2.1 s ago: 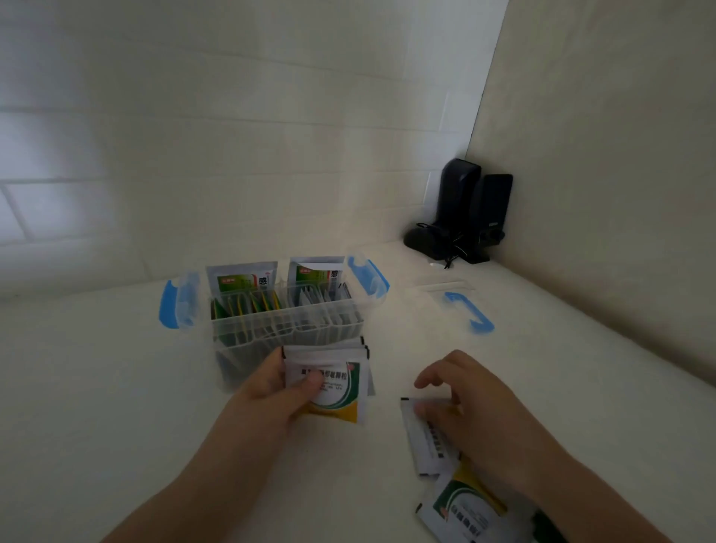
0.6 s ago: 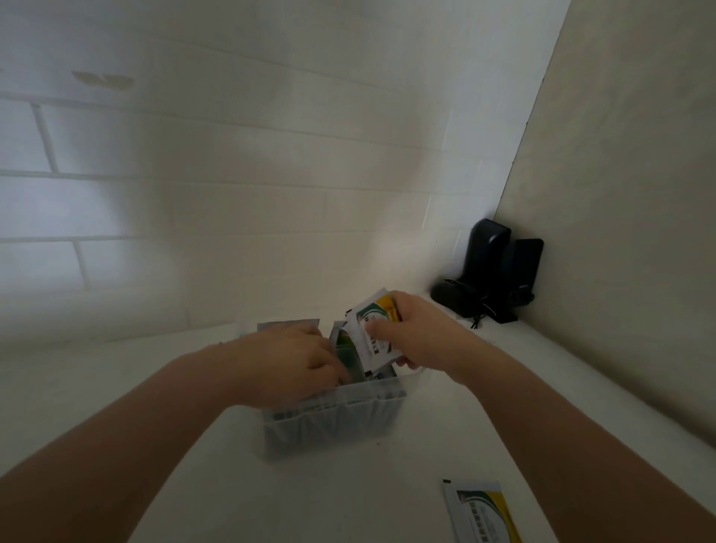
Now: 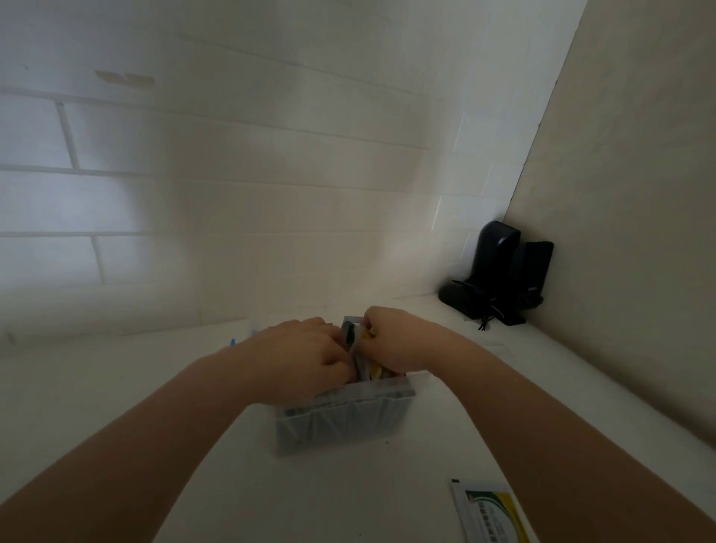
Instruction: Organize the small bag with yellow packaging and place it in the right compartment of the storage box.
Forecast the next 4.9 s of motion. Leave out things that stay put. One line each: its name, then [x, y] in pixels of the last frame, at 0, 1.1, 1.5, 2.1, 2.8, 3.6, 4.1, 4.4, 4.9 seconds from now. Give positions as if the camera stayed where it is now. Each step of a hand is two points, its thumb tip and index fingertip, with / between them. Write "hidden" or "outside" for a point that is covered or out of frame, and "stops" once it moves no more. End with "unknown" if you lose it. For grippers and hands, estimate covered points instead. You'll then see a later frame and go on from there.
white and yellow sachet: [490, 515] [490, 515] [490, 515] [490, 515] [490, 515] [500, 535] [472, 524] [438, 499] [460, 525]
left hand: [352, 364]/[355, 381] [346, 360]/[361, 363] [345, 357]/[360, 363] [342, 353]/[363, 354] [348, 360]/[373, 367] [495, 513]/[495, 462] [477, 505]/[476, 487] [443, 471]/[450, 445] [477, 535]/[492, 496]
right hand: [352, 339]/[361, 342] [353, 355]/[354, 327] [351, 364]/[356, 335] [351, 368]/[354, 354] [362, 367]/[353, 349] outside/[507, 520] outside outside/[472, 520] outside

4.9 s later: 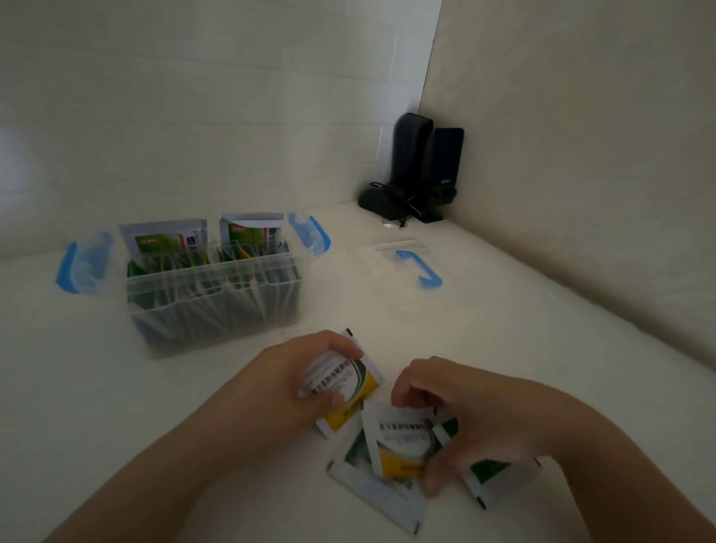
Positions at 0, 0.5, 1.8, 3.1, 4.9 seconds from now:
white and yellow sachet: [341, 384] [317, 372] [327, 379] [336, 337] [353, 320]
white and yellow sachet: [373, 481] [373, 481] [368, 345] [323, 370] [335, 314]
white and yellow sachet: [403, 442] [351, 361] [339, 393] [327, 348] [323, 298]
green-backed sachet: [490, 467] [490, 467] [490, 467] [479, 449] [339, 325]
left hand: [356, 388]/[367, 352] [339, 331]/[346, 341] [365, 388]/[371, 376] [341, 344]/[336, 313] [342, 326]/[334, 323]
right hand: [413, 492]/[391, 414] [359, 374]/[341, 315] [378, 340]/[393, 291] [450, 462]/[434, 413] [340, 371]/[359, 312]

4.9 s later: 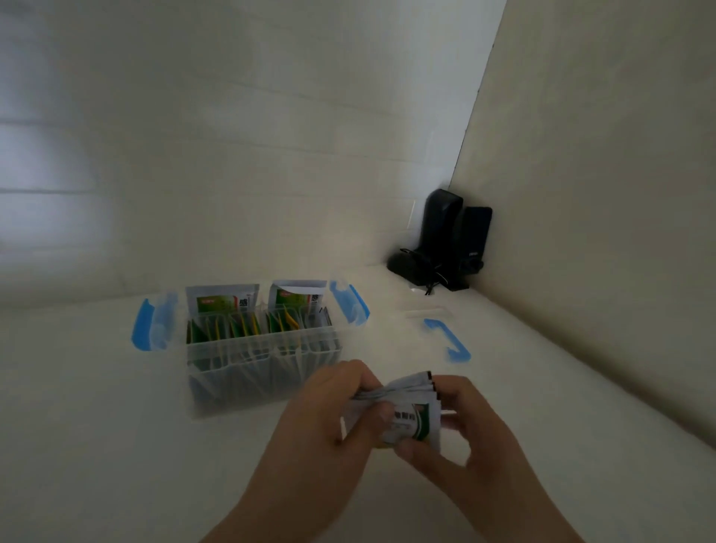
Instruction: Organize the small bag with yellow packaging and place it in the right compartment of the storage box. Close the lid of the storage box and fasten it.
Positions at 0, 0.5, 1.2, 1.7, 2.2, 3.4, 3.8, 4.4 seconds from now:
white and yellow sachet: [394, 401] [345, 405] [366, 244] [347, 275] [324, 304] hidden hidden hidden
white and yellow sachet: [396, 412] [345, 405] [371, 252] [347, 275] [324, 304] hidden hidden hidden
white and yellow sachet: [396, 405] [345, 405] [369, 247] [347, 275] [324, 304] hidden hidden hidden
green-backed sachet: [398, 422] [341, 402] [367, 238] [344, 268] [317, 296] hidden hidden hidden
left hand: [389, 413]/[378, 404] [345, 418]/[348, 386] [347, 228]/[352, 261] [327, 311]/[350, 319] [308, 308]/[319, 321] [298, 305]/[302, 322] [308, 254]/[343, 264] [433, 354]/[401, 348]
right hand: [381, 456]/[399, 393] [341, 405]/[349, 401] [330, 253]/[352, 242] [336, 268]/[344, 266] [315, 316]/[326, 304] [314, 306]/[319, 308] [372, 261]/[359, 261] [508, 358]/[520, 323]

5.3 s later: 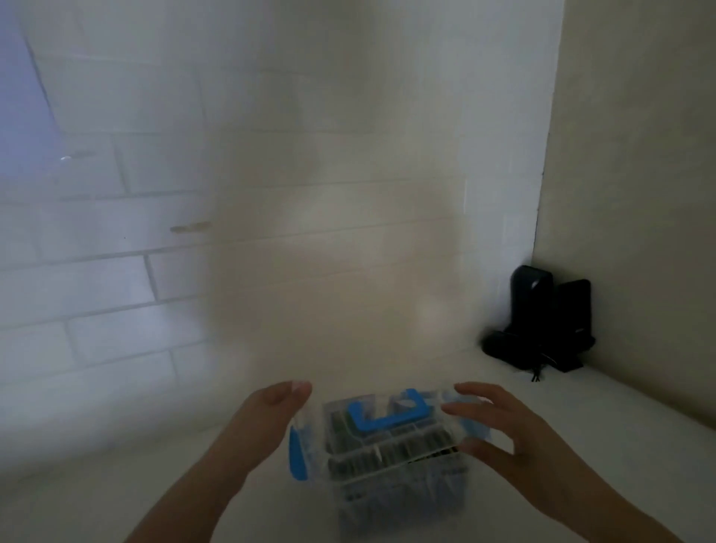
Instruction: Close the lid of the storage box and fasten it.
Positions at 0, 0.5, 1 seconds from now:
left hand: [312, 378]/[317, 381] [317, 383]/[318, 414] [325, 437]/[304, 405]
right hand: [453, 445]/[437, 398] [455, 453]/[437, 428] [453, 405]/[452, 390]

